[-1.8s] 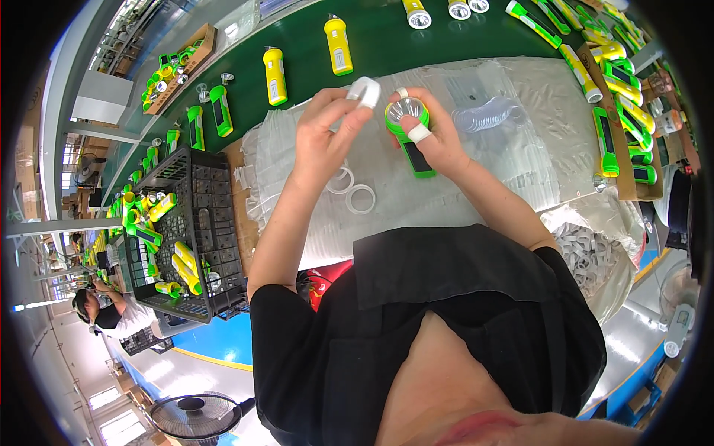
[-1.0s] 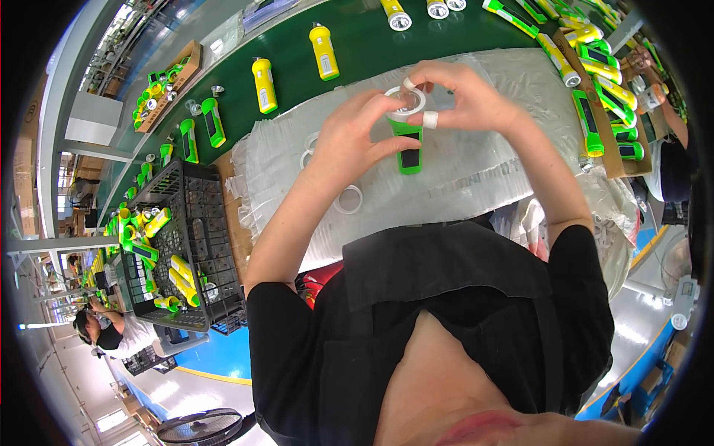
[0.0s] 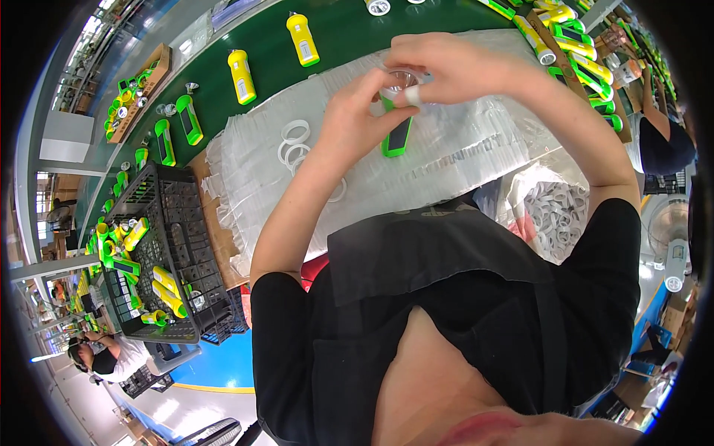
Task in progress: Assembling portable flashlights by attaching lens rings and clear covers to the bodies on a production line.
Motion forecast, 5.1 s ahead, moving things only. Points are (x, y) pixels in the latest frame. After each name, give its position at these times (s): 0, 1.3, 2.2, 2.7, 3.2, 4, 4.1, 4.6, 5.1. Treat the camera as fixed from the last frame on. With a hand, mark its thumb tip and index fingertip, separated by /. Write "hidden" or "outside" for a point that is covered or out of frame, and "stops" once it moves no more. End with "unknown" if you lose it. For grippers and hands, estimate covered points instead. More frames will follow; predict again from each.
green and yellow flashlight: (397, 125) (393, 126) (356, 65) (357, 5) outside stops
green and yellow flashlight: (302, 40) (302, 40) (302, 40) (321, 31) (401, 105) (429, 166) (434, 158) (461, 145) (422, 156)
white plastic lens ring: (402, 83) (393, 87) (352, 63) (358, 20) (383, 3) stops
left hand: (413, 109)/(397, 82) (403, 107)/(391, 84) (385, 71)/(357, 24) (342, 47)/(332, 35) (379, 65)/(375, 51) (412, 124)/(429, 112) (419, 112)/(429, 92) (418, 107)/(410, 78) (395, 134)/(408, 106)
right hand: (393, 100)/(400, 66) (395, 110)/(386, 74) (365, 104)/(347, 73) (371, 4)/outside (385, 89)/(376, 90) (405, 127)/(390, 118) (426, 114)/(407, 108) (465, 102)/(440, 99) (400, 133)/(385, 124)

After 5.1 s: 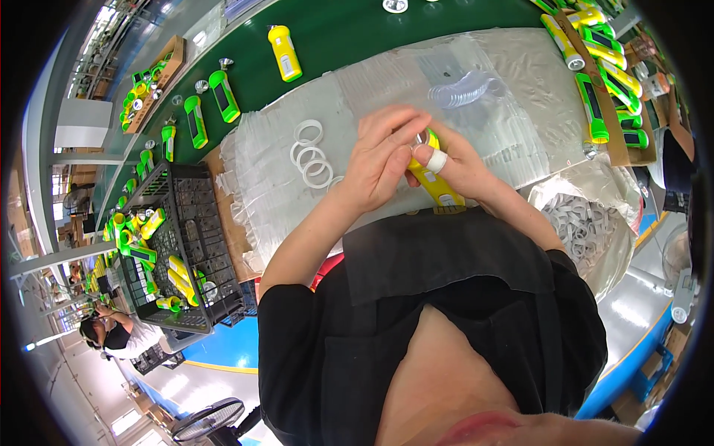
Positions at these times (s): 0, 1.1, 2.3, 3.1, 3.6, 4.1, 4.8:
green and yellow flashlight: (434, 175) (388, 118) (408, 117) (416, 118) (414, 115) (405, 56) outside
green and yellow flashlight: (284, 54) (284, 54) (284, 54) (284, 54) (284, 54) (284, 54) (315, 32)
white plastic lens ring: (309, 133) (359, 80) (406, 68) (417, 72) (417, 66) (425, 35) outside
left hand: (408, 148)/(424, 117) (369, 103)/(362, 80) (422, 99)/(404, 71) (430, 101)/(415, 74) (432, 97)/(420, 70) (393, 83)/(385, 33) (295, 31)/(304, 22)
right hand: (413, 146)/(399, 132) (366, 99)/(357, 74) (416, 75)/(423, 53) (418, 86)/(432, 61) (418, 77)/(421, 52) (408, 23)/(407, 16) (305, 44)/(321, 16)

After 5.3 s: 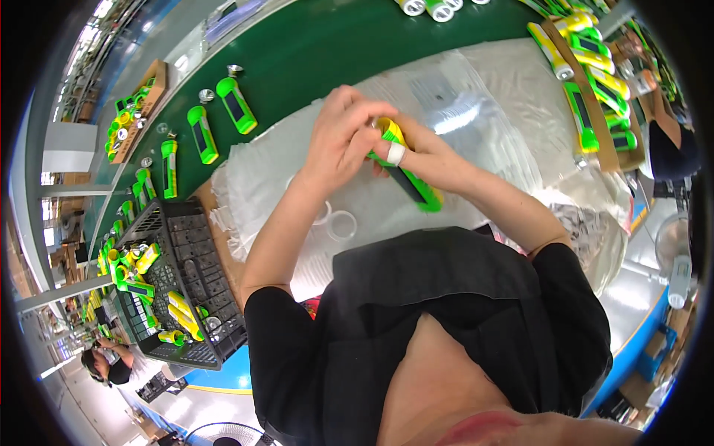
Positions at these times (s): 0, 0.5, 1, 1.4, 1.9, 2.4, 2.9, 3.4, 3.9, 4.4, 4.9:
green and yellow flashlight: (406, 169) (470, 192) (442, 206) (397, 159) (401, 139) (396, 154) (400, 152) (413, 155) (417, 152) stops
white plastic lens ring: (341, 225) (341, 225) (341, 225) (341, 225) (347, 224) (376, 122) (385, 123) (419, 119) (422, 114) stops
left hand: (379, 119)/(390, 107) (440, 136)/(428, 100) (419, 183)/(433, 153) (351, 163)/(332, 133) (358, 238)/(361, 206) (392, 151)/(376, 130) (399, 155)/(389, 125) (434, 150)/(413, 123) (434, 144)/(415, 119) (437, 139)/(417, 115) (439, 140)/(420, 115)
right hand: (376, 141)/(370, 126) (481, 148)/(457, 135) (423, 177)/(409, 162) (384, 136)/(365, 123) (387, 113)/(372, 98) (378, 137)/(368, 107) (402, 133)/(385, 88) (439, 136)/(427, 108) (422, 135)/(435, 103) (419, 125)/(439, 91) (440, 139)/(432, 92)

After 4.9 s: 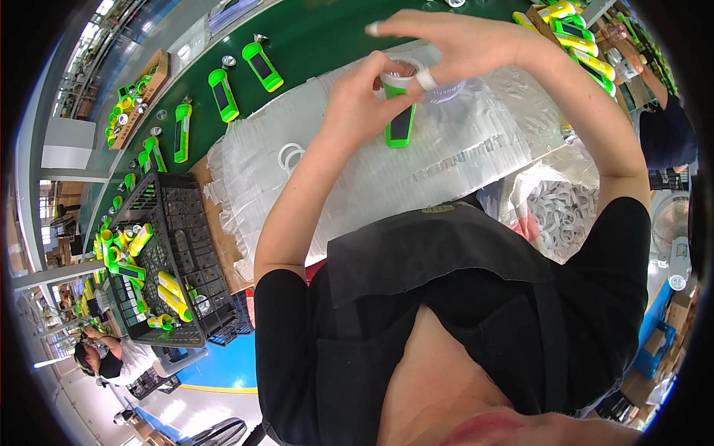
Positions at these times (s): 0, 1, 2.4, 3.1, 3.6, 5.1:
green and yellow flashlight: (399, 114) (403, 91) hidden hidden hidden outside
green and yellow flashlight: (262, 67) (262, 67) (387, 121) (460, 151) (414, 163) (392, 121)
white plastic lens ring: (399, 75) (424, 74) hidden hidden hidden outside
white plastic lens ring: (303, 174) (303, 174) (303, 174) (303, 174) (303, 174) (363, 96)
left hand: (417, 97)/(398, 74) (394, 111)/(394, 75) (346, 85)/(364, 79) (424, 109)/(417, 78) (384, 136)/(398, 110) (366, 131)/(358, 98)
right hand: (417, 92)/(409, 55) (403, 57)/(395, 40) (351, 112)/(347, 99) (462, 105)/(438, 105) (388, 135)/(375, 130) (377, 116)/(362, 81)

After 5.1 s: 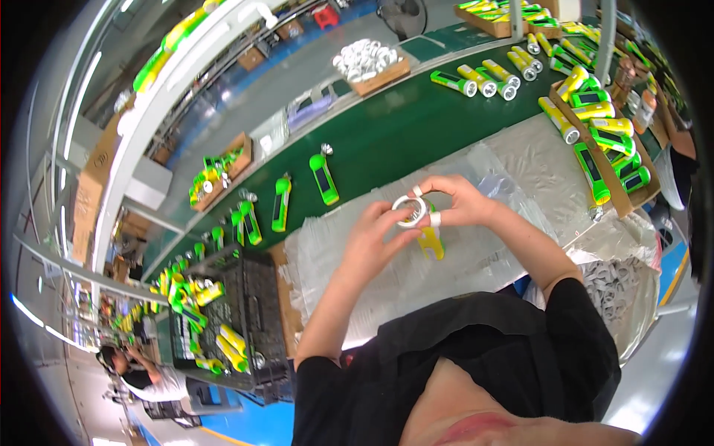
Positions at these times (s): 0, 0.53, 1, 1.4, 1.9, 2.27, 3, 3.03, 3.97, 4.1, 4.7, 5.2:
green and yellow flashlight: (430, 232) (435, 228) (437, 236) (435, 236) (418, 241) (408, 152) (468, 90) stops
green and yellow flashlight: (324, 178) (324, 178) (324, 178) (324, 178) (324, 178) (324, 178) (341, 178) (336, 183) (466, 253) (477, 259) (483, 240) (422, 258)
white plastic lens ring: (409, 211) (437, 197) (437, 206) (436, 206) (410, 211) (404, 149) (471, 99) stops
left hand: (414, 236)/(408, 210) (446, 217)/(430, 195) (452, 219)/(435, 199) (449, 218)/(432, 199) (434, 211)/(414, 199) (395, 167)/(370, 127) (326, 140)/(326, 136) (324, 140)/(325, 137) (444, 229)/(459, 209) (462, 234)/(472, 207) (461, 208)/(457, 183) (424, 237)/(436, 219)
right hand: (423, 224)/(411, 195) (456, 202)/(445, 191) (439, 216)/(445, 186) (436, 217)/(435, 184) (407, 253)/(409, 234) (414, 173)/(396, 156) (334, 175)/(340, 161) (334, 173)/(340, 162) (447, 223)/(437, 218) (463, 224)/(452, 220) (485, 213)/(471, 208) (427, 237)/(417, 230)

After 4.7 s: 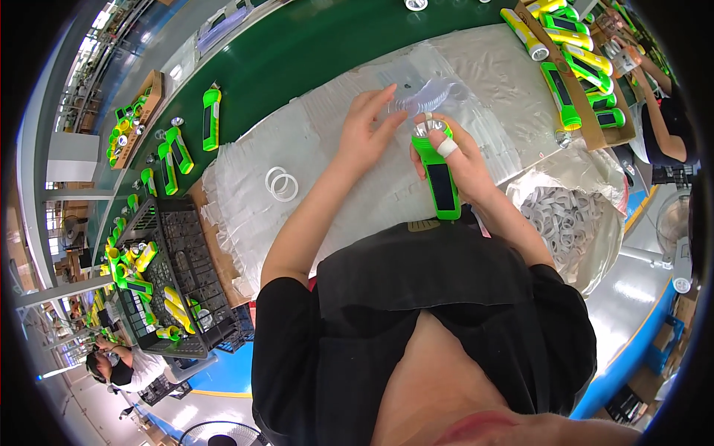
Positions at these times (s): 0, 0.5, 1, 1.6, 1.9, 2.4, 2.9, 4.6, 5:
green and yellow flashlight: (437, 169) (358, 192) (301, 163) (314, 163) (329, 165) (327, 165) (341, 171) (396, 56) (382, 3)
white plastic lens ring: (283, 187) (283, 187) (284, 156) (287, 113) (333, 96) (316, 122) (355, 115) (382, 46) (383, 22)
left hand: (403, 118)/(398, 89) (355, 157)/(370, 133) (307, 171)/(274, 145) (303, 133)/(286, 133) (348, 116)/(325, 109) (333, 145)/(319, 127) (376, 147)/(352, 117) (371, 70)/(372, 47) (353, 24)/(381, 3)
right hand: (434, 126)/(415, 118) (359, 156)/(347, 147) (321, 146)/(309, 128) (321, 154)/(309, 132) (320, 162)/(308, 138) (328, 133)/(311, 115) (374, 127)/(350, 105) (379, 39)/(392, 41) (602, 98)/(613, 83)

